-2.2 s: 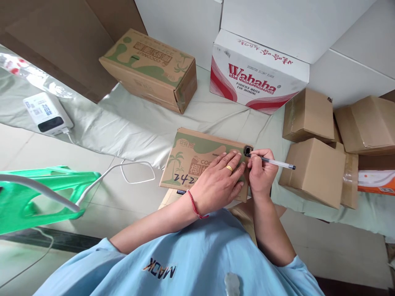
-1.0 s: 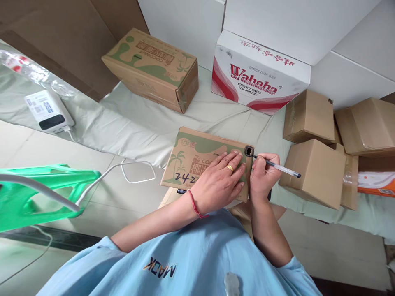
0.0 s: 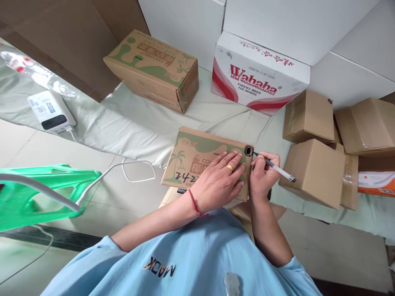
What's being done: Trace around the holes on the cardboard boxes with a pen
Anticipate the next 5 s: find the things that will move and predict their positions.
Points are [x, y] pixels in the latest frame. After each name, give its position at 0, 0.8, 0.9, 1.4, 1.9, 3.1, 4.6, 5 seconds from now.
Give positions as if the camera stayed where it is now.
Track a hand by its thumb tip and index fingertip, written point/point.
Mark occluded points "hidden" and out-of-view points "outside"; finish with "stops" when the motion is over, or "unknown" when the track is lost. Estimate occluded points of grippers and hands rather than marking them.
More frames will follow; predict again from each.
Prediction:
pen: [275, 167] [271, 160] [270, 160] [273, 160] [263, 172] hidden hidden hidden
black smartphone: hidden hidden hidden hidden [263, 167] [263, 182] [272, 182] [267, 179]
left hand: [243, 181]/[245, 167] [243, 182]/[245, 166] [242, 182]/[245, 166] [243, 182]/[244, 166] [242, 181]/[244, 168] [241, 181]/[243, 169] [235, 180]/[237, 175] [159, 156]/[160, 150]
right hand: [260, 157]/[260, 156] [254, 149]/[253, 150] [254, 149]/[252, 150] [257, 151]/[256, 151] [263, 168]/[261, 172] [252, 194]/[270, 189] [256, 190]/[278, 183] [257, 187]/[274, 180]

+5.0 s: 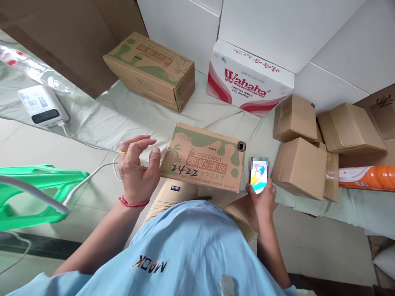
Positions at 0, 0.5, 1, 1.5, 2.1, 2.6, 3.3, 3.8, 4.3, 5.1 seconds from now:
green-printed coconut carton marked 2422: [203, 159] [202, 158] [207, 164] [210, 167] [211, 169] [205, 170] [186, 163] [100, 145] [107, 132] [115, 116]
black smartphone: [259, 175] [255, 174] [257, 175] [255, 181] [264, 180] [249, 169] [264, 175] [257, 167] stops
left hand: [157, 148]/[157, 143] [168, 147]/[179, 146] [170, 167]/[179, 162] [178, 176]/[183, 164] [181, 180]/[186, 168] [181, 181]/[187, 168] [156, 179]/[166, 171] [83, 178]/[97, 170] unknown
right hand: [250, 183]/[265, 176] [237, 183]/[236, 165] [249, 185]/[267, 180] [245, 191]/[259, 184] [247, 193]/[272, 177] [233, 182]/[261, 167] [253, 184]/[272, 177] [249, 177]/[265, 168] [276, 191]/[280, 188] [310, 194]/[307, 197]

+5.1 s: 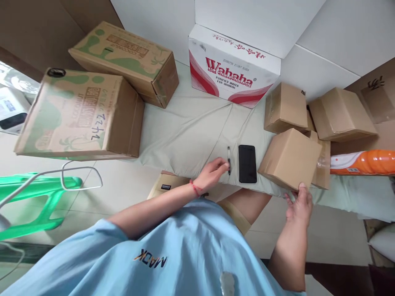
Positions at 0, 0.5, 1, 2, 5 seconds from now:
small plain cardboard box: [291, 160] [303, 175] [207, 157] [216, 152] [180, 157]
left hand: [231, 164]/[230, 168] [274, 210]/[282, 184] unknown
right hand: [301, 184]/[299, 187] [299, 206]/[296, 192] [224, 197]/[226, 185] [277, 157]/[276, 155] [278, 157]/[277, 155]

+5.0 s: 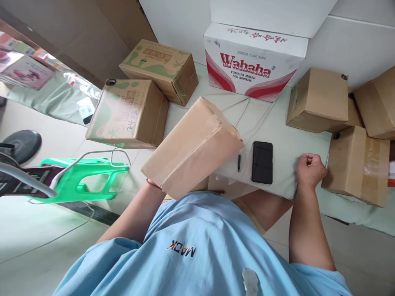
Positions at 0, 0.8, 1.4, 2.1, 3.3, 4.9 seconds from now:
pen: [239, 161] [239, 161] [239, 161] [234, 159] [285, 195] [282, 200]
small plain cardboard box: [191, 148] [201, 121] [187, 135] [195, 145] [210, 147] [225, 153]
left hand: [168, 147]/[178, 156] [180, 149]/[196, 149] [167, 154]/[180, 155] [157, 151]/[163, 151] [204, 199]/[207, 195] [206, 196]/[195, 136]
right hand: [304, 157]/[303, 156] [304, 158]/[303, 156] [305, 158]/[303, 156] [236, 162]/[238, 165] [278, 181]/[280, 185] [272, 184]/[271, 183]

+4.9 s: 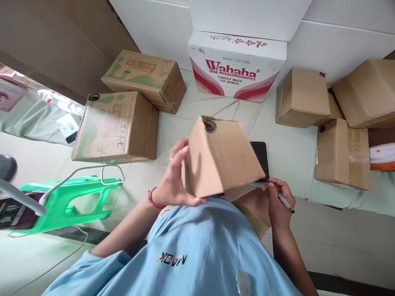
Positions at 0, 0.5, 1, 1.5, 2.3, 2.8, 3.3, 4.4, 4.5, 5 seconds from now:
pen: [281, 197] [330, 193] [241, 155] [258, 174] [251, 175] [254, 176] [248, 169] [253, 174] [252, 174] [248, 179]
small plain cardboard box: [222, 158] [226, 172] [203, 177] [214, 184] [213, 183] [212, 185] [210, 185] stops
left hand: [208, 203]/[190, 146] [210, 206]/[208, 162] [173, 192]/[189, 149] [218, 181]/[216, 142] [217, 181]/[215, 143] [215, 183]/[214, 144] [213, 183]/[213, 144] stops
right hand: [270, 182]/[269, 181] [298, 165]/[298, 165] [224, 150]/[223, 154] [238, 165]/[236, 167] [229, 166]/[227, 167] [235, 164]/[232, 166] [231, 157]/[229, 158] [235, 164]/[232, 167] [234, 164]/[231, 168] [229, 167]/[226, 173]

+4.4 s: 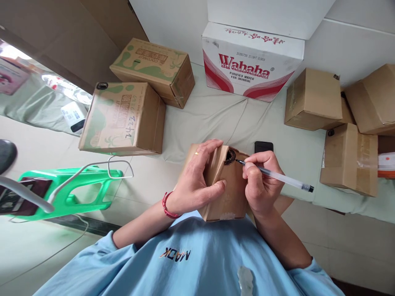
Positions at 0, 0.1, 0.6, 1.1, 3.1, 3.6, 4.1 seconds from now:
pen: [275, 175] [275, 175] [271, 179] [266, 181] hidden hidden hidden
black smartphone: [264, 147] [264, 147] [264, 147] [264, 147] [275, 173] [223, 177] hidden
small plain cardboard box: [222, 183] [222, 183] [222, 183] [221, 183] [221, 173] [214, 170] [207, 167]
left hand: [225, 183]/[226, 144] [225, 183]/[226, 144] [224, 182]/[225, 144] [223, 182]/[224, 143] [214, 169]/[199, 141] unknown
right hand: [249, 163]/[245, 166] [249, 163]/[245, 167] [242, 166]/[240, 172] [236, 170]/[234, 172] [264, 185]/[275, 170] [215, 206]/[238, 172] unknown

